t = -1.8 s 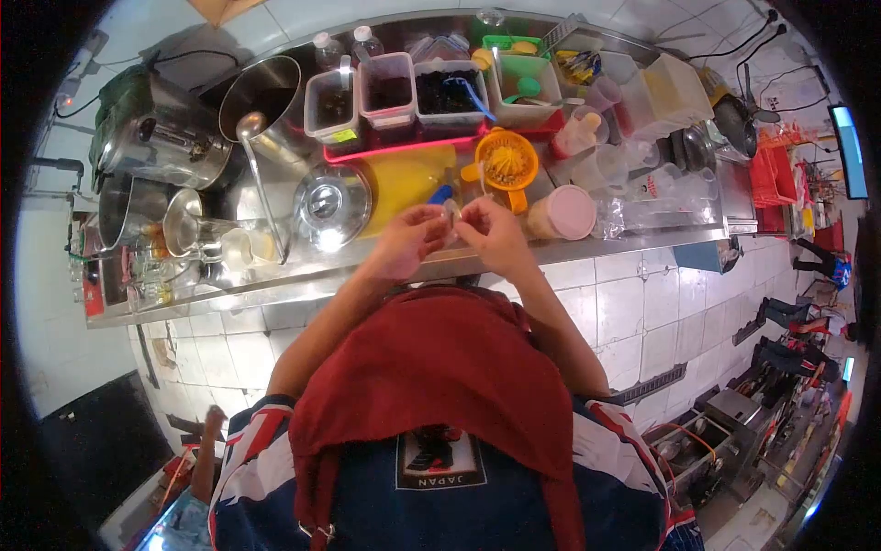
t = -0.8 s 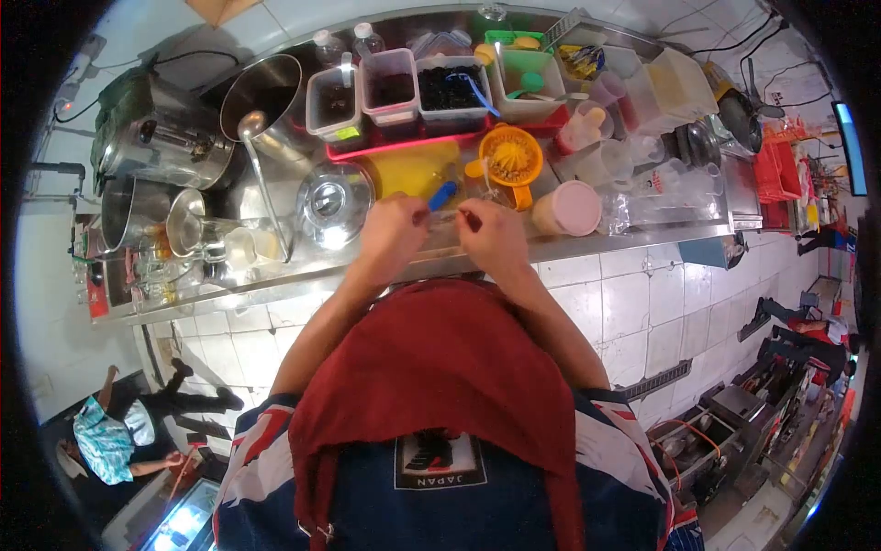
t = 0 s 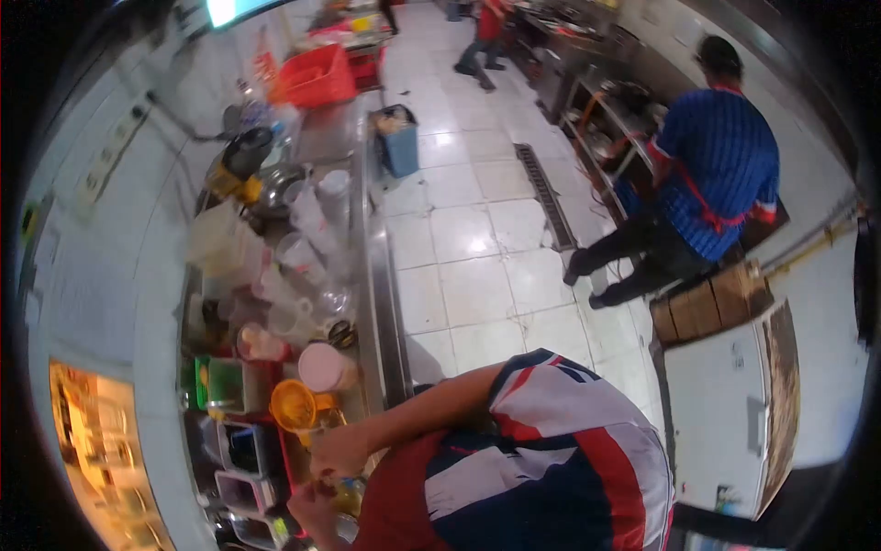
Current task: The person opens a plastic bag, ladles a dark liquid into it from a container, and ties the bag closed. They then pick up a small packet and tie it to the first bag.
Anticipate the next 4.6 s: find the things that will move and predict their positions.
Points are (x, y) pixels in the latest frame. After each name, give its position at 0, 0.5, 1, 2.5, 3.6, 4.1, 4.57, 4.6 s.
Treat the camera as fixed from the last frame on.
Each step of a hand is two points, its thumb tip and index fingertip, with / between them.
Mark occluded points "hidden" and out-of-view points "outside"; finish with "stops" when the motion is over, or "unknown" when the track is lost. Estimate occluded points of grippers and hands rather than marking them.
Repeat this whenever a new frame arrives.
small clear plastic bag of brown liquid: hidden hidden hidden (197, 526) hidden hidden (771, 392) (779, 389)
left hand: (317, 480)/(324, 486) (294, 466)/(295, 469) (290, 511)/(252, 484) (194, 518)/(194, 511) (303, 459)/(300, 453) (537, 454)/(548, 442) (775, 380)/(777, 377) (783, 381)/(786, 379)
right hand: (334, 477)/(329, 470) (331, 478)/(319, 463) (252, 513)/(248, 505) (164, 532)/(164, 520) (311, 462)/(321, 450) (547, 454)/(544, 469) (765, 400)/(757, 418) (773, 397)/(763, 414)

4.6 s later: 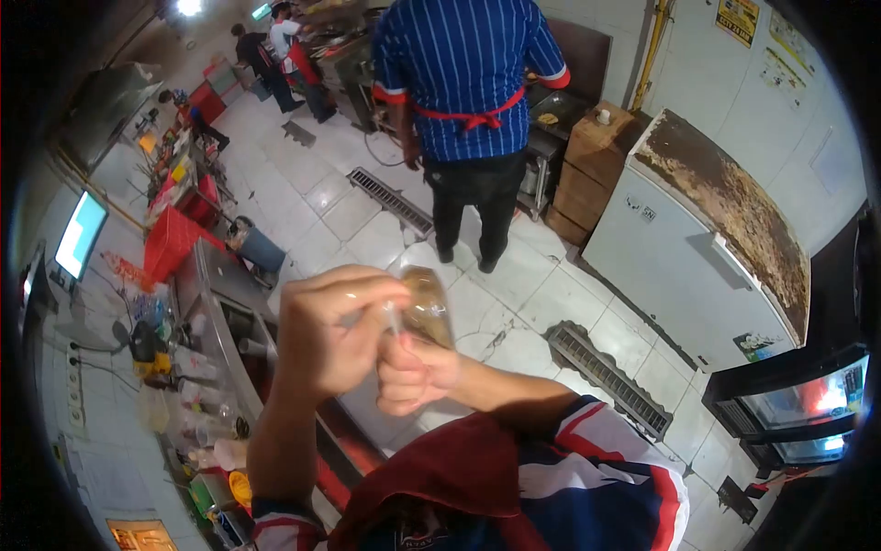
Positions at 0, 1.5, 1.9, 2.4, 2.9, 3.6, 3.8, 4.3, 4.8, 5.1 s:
small clear plastic bag of brown liquid: (421, 306) hidden (192, 515) (160, 518) (165, 511) (259, 513) (273, 510) stops
left hand: (382, 300)/(394, 289) (281, 443)/(277, 439) (198, 524)/(193, 518) (159, 527)/(156, 522) (166, 515)/(160, 512) (260, 518)/(259, 518) (272, 517)/(271, 517) (276, 517)/(276, 517) (274, 515)/(275, 516) (274, 511)/(274, 510)
right hand: (406, 329)/(418, 362) (274, 438)/(289, 440) (198, 518)/(212, 517) (169, 523)/(175, 521) (159, 506)/(158, 506) (251, 514)/(253, 515) (267, 512)/(269, 512) (272, 513)/(271, 515) (269, 512)/(260, 510) (266, 507)/(258, 506)

